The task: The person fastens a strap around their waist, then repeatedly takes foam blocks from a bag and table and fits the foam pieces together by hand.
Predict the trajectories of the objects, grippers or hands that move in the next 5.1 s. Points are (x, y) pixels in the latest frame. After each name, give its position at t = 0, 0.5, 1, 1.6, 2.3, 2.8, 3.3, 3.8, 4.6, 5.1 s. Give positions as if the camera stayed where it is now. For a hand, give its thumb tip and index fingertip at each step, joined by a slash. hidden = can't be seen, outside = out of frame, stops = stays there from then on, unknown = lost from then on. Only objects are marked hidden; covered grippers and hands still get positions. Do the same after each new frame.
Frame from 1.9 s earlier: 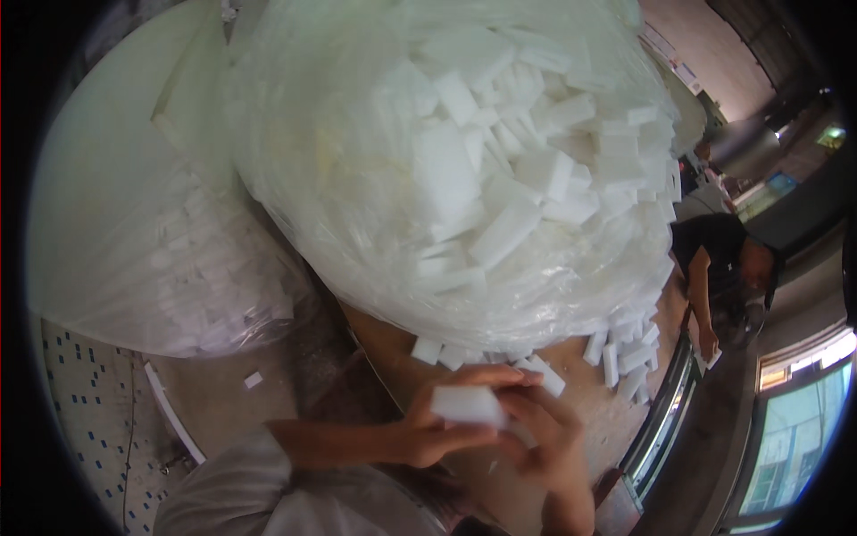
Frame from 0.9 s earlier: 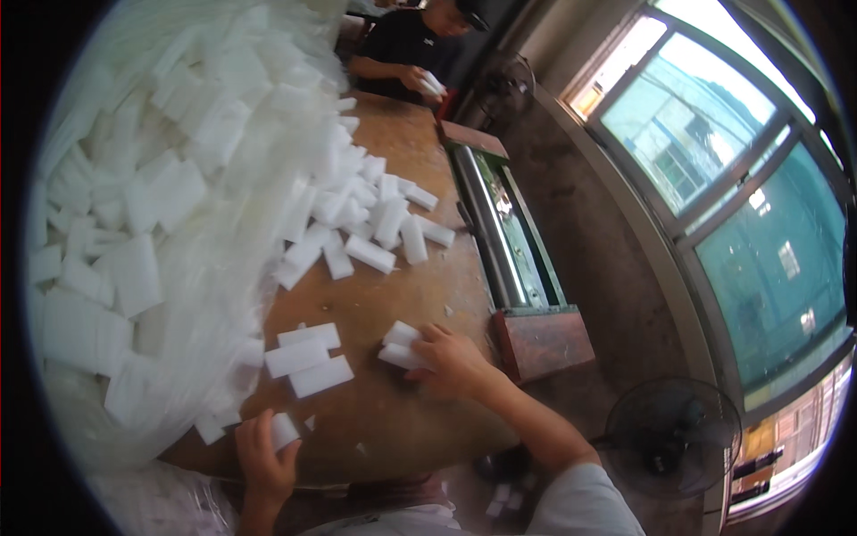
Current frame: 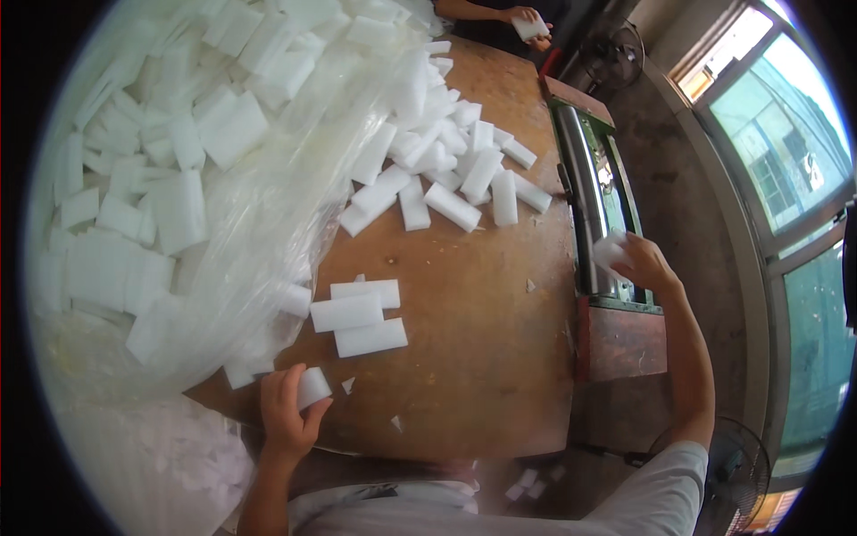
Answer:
narrow white foam strip: (311, 387) (312, 368) (308, 354) (318, 379) hidden hidden hidden hidden hidden hidden
slotted white foam block: (612, 253) (456, 315) (382, 330) (360, 370) hidden hidden hidden hidden hidden hidden
narrow white foam strip: (347, 312) (347, 312) (347, 312) (347, 312) (347, 312) (421, 253) (235, 372) (309, 408) (329, 418) (307, 409)
slotted white foam block: (179, 210) (179, 210) (179, 210) (179, 210) (179, 210) (179, 210) (179, 210) (177, 197) (493, 291) (584, 223)
left hand: (325, 400)/(301, 367) (319, 382)/(303, 345) (315, 360)/(306, 333) (319, 408)/(310, 343) unknown
right hand: (614, 265)/(621, 249) (470, 309)/(467, 305) (384, 333)/(382, 315) (357, 394)/(364, 368) (370, 332)/(373, 276) (440, 274)/(458, 236) (238, 387)/(225, 346) (210, 200)/(228, 133) (501, 322)/(510, 301) (590, 239)/(593, 224)

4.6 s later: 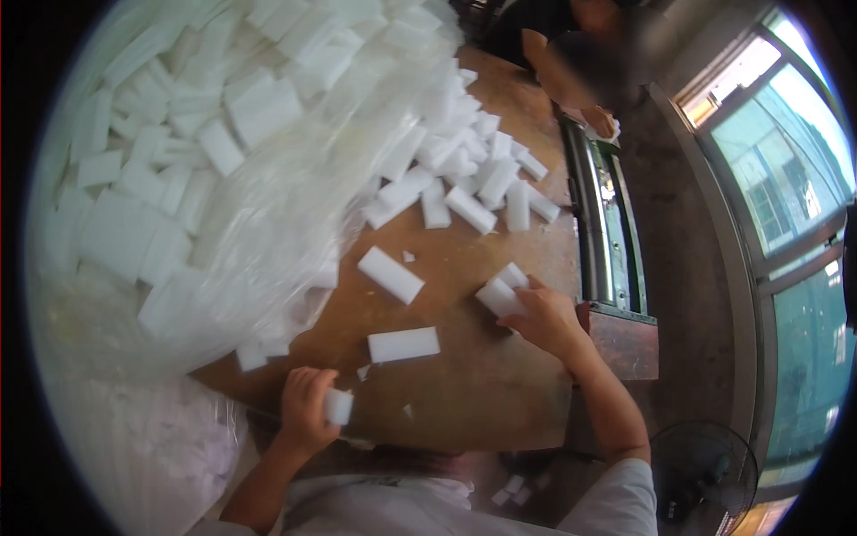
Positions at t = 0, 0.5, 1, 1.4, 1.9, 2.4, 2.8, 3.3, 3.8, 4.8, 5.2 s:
narrow white foam strip: (336, 406) (317, 396) (354, 378) (349, 339) (370, 336) (346, 379) (356, 358) hidden hidden hidden hidden
slotted white foam block: (503, 291) (588, 235) (596, 284) (406, 321) (404, 333) (395, 383) (397, 356) hidden hidden hidden hidden
black pedestal fan: (696, 477) (696, 477) (696, 477) (696, 477) (696, 477) (696, 477) (696, 477) (696, 477) (696, 477) (671, 488) (678, 486)
left hand: (335, 409)/(333, 375) (344, 409)/(318, 369) (369, 401)/(358, 360) (359, 353)/(346, 322) (379, 357)/(363, 325) (342, 417)/(344, 330) (356, 398)/(329, 306) (111, 406)/(104, 369) (178, 399)/(179, 377) (330, 419)/(338, 411) (327, 418)/(336, 406)
right hand: (508, 321)/(518, 302) (592, 251)/(596, 237) (590, 291)/(595, 289) (423, 317)/(422, 304) (414, 347)/(422, 318) (394, 416)/(399, 385) (409, 379)/(418, 340) (416, 458)/(398, 408) (458, 445)/(449, 441) (587, 472)/(589, 470) (591, 474)/(592, 476)

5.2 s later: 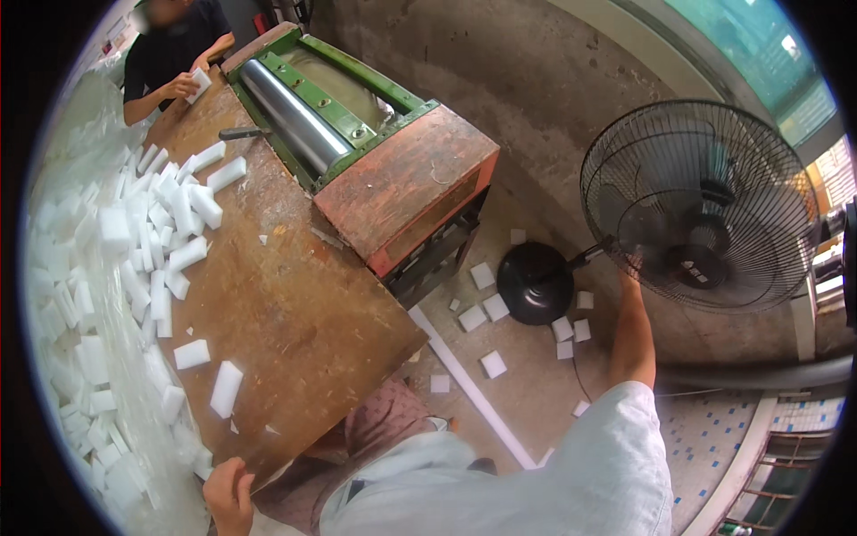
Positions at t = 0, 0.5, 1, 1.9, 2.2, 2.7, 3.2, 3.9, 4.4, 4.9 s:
narrow white foam strip: (226, 389) (226, 389) (226, 389) (226, 389) (226, 389) (226, 389) (205, 353) (197, 384) (185, 384) (194, 381)
slotted white foam block: hidden hidden hidden hidden (255, 310) (261, 299) (283, 116) (301, 149) (212, 344) (197, 367)
narrow white foam strip: (191, 354) (191, 354) (191, 354) (191, 354) (191, 354) (199, 356) (162, 374) stops
black pedestal fan: (698, 206) hidden hidden hidden (548, 298) stops
left hand: (243, 479)/(237, 468) (239, 499)/(225, 500) (216, 528)/(208, 531) (275, 485)/(265, 479) (267, 482)/(249, 471) (201, 362)/(195, 346) (208, 368)/(195, 354) (200, 385)/(188, 378) (169, 387)/(185, 377) (168, 389)/(182, 377)
right hand: (603, 267)/(607, 266) (501, 338)/(505, 336) (193, 389)/(178, 386) (198, 221)/(173, 204) (272, 318)/(253, 299) (276, 313)/(272, 292) (300, 127)/(297, 109) (292, 160)/(303, 147) (203, 340)/(212, 335) (202, 359)/(209, 348)

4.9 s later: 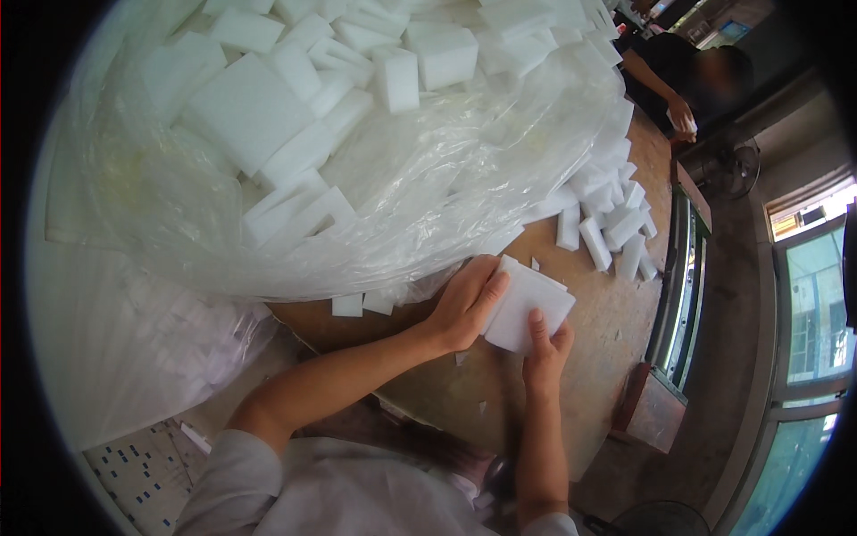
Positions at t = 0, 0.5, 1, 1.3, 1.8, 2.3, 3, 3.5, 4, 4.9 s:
narrow white foam strip: (495, 289) (500, 296) (520, 292) (521, 292) (479, 319) hidden hidden hidden hidden hidden
slotted white foam block: (530, 310) (536, 320) (553, 310) (552, 311) (518, 332) hidden hidden hidden hidden hidden
narrow white foam strip: (502, 239) (502, 239) (502, 239) (502, 239) (502, 239) (487, 250) (387, 351) (415, 353) (433, 354) (429, 333)
slotted white foam block: hidden hidden hidden hidden hidden hidden hidden hidden (569, 302) (686, 304)
left hand: (503, 273)/(505, 279) (504, 313)/(515, 281) (511, 325)/(509, 282) (512, 331)/(514, 287) (483, 347)/(485, 291) unknown
right hand: (535, 311)/(530, 303) (517, 336)/(530, 318) (558, 318)/(550, 307) (554, 322)/(552, 309) (503, 354)/(506, 333) (501, 277)/(507, 244) (415, 367)/(415, 341) (440, 80)/(445, 54) (594, 319)/(608, 292) (676, 322)/(689, 318)

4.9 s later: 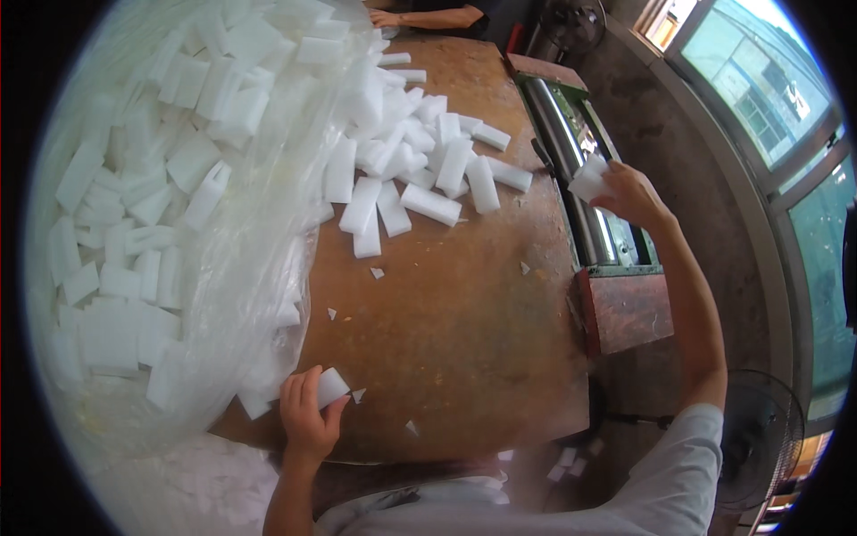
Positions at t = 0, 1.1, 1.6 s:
narrow white foam strip: (329, 387) (329, 337) (337, 343)
slotted white foam block: (591, 178) (387, 315) (376, 328)
left hand: (345, 397)/(319, 369) (324, 325)/(328, 299) (330, 334)/(335, 307)
right hand: (592, 203)/(605, 189) (386, 311)/(384, 310) (377, 327)/(378, 323)

